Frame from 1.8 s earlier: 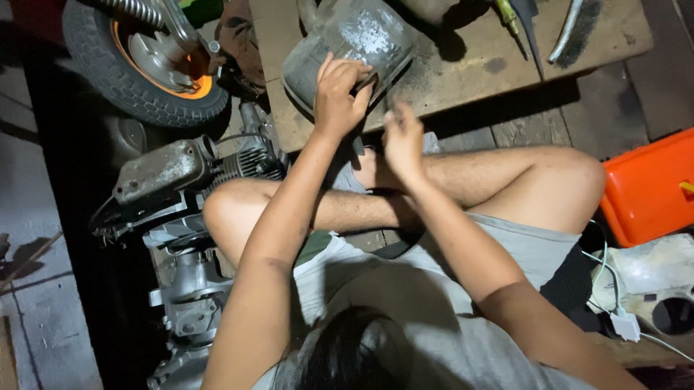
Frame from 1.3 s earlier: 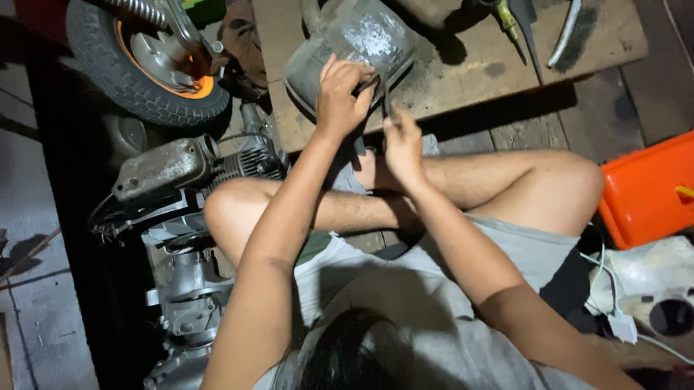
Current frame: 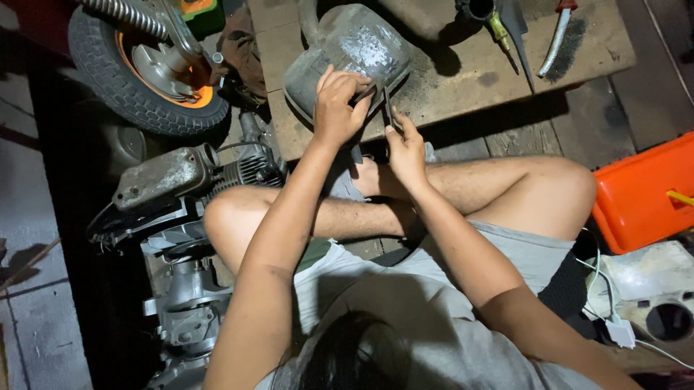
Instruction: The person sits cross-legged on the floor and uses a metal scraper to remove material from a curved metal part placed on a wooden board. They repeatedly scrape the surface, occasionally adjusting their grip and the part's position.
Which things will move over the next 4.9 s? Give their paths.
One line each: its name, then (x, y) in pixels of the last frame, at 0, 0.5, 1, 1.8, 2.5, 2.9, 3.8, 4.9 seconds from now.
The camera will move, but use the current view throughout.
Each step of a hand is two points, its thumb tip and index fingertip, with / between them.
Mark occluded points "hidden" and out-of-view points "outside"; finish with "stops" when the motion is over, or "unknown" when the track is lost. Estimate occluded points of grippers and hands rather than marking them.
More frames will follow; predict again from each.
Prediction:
flat metal scraper: (388, 108) (389, 99) (374, 98) (378, 104) (374, 100) (375, 104) stops
left hand: (368, 94)/(363, 95) (369, 95)/(362, 97) (359, 104)/(350, 101) stops

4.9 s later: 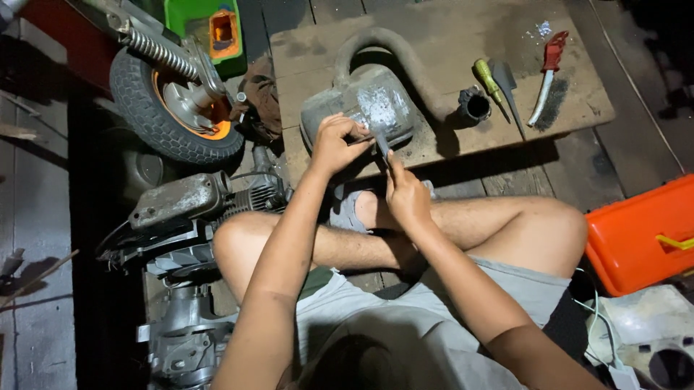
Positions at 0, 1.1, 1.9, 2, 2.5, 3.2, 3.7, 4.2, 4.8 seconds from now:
right hand: (390, 173)/(388, 153) (383, 169)/(387, 147) (400, 159)/(396, 149) (399, 155)/(396, 147) (403, 169)/(401, 162) (403, 170)/(400, 164) (400, 162)/(398, 156) (399, 161)/(397, 153) (396, 166)/(396, 160)

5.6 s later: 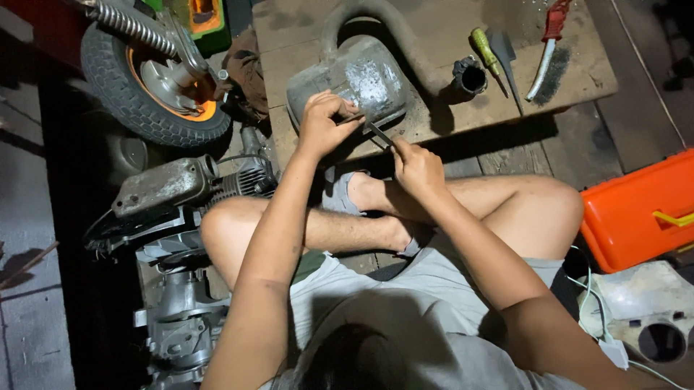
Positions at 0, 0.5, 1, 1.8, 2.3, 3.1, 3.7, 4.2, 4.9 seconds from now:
flat metal scraper: (381, 134) (381, 130) (384, 136) (381, 134) (389, 123) (382, 135) (380, 135) (383, 132) (384, 130)
right hand: (393, 149)/(393, 143) (394, 148)/(394, 140) (399, 149)/(395, 142) (396, 149)/(394, 141) (403, 136)/(399, 133) (396, 148)/(395, 144) stops

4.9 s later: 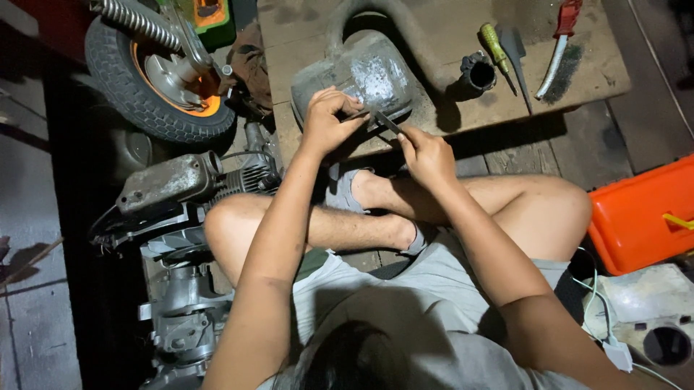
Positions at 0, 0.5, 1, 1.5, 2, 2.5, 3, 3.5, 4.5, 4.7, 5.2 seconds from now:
flat metal scraper: (388, 124) (386, 129) (385, 128) (385, 130) (384, 128) (382, 104) (385, 125) (385, 128) (420, 113) (420, 111) (399, 90)
right hand: (402, 137)/(401, 133) (401, 143)/(400, 136) (401, 143)/(400, 135) (402, 144)/(399, 136) (399, 143)/(399, 136) (395, 119)/(392, 111) (396, 138)/(395, 133) (397, 142)/(398, 138) (423, 136)/(425, 118) (428, 125)/(429, 114) (406, 111)/(405, 94)

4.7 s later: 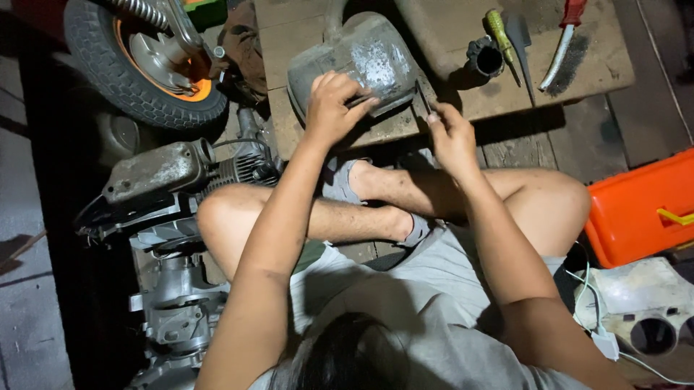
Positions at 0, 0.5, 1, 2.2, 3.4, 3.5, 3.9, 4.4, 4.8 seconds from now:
flat metal scraper: (423, 100) (402, 77) (399, 65) (398, 67) (400, 69) (402, 72) (401, 82) (403, 72) (405, 76)
right hand: (431, 115)/(431, 104) (408, 100)/(407, 82) (409, 86)/(404, 69) (416, 92)/(400, 77) (409, 92)/(405, 75) (411, 95)/(408, 82) (408, 105)/(406, 93) (411, 95)/(411, 81) (414, 101)/(413, 87)

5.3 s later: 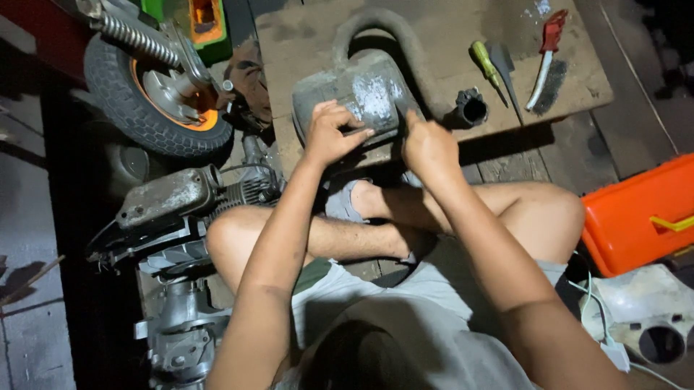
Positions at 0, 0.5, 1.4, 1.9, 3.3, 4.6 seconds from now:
flat metal scraper: (402, 107) (401, 93) (400, 92) (402, 100) (403, 98) (400, 90)
left hand: (371, 133)/(360, 128) (372, 131)/(360, 127) (371, 130)/(360, 125) (379, 108)/(365, 107) (387, 117)/(377, 71) (392, 120)/(372, 69)
right hand: (413, 136)/(411, 118) (417, 115)/(411, 100) (413, 112)/(407, 100) (413, 127)/(405, 110) (414, 123)/(411, 106) (411, 112)/(410, 112)

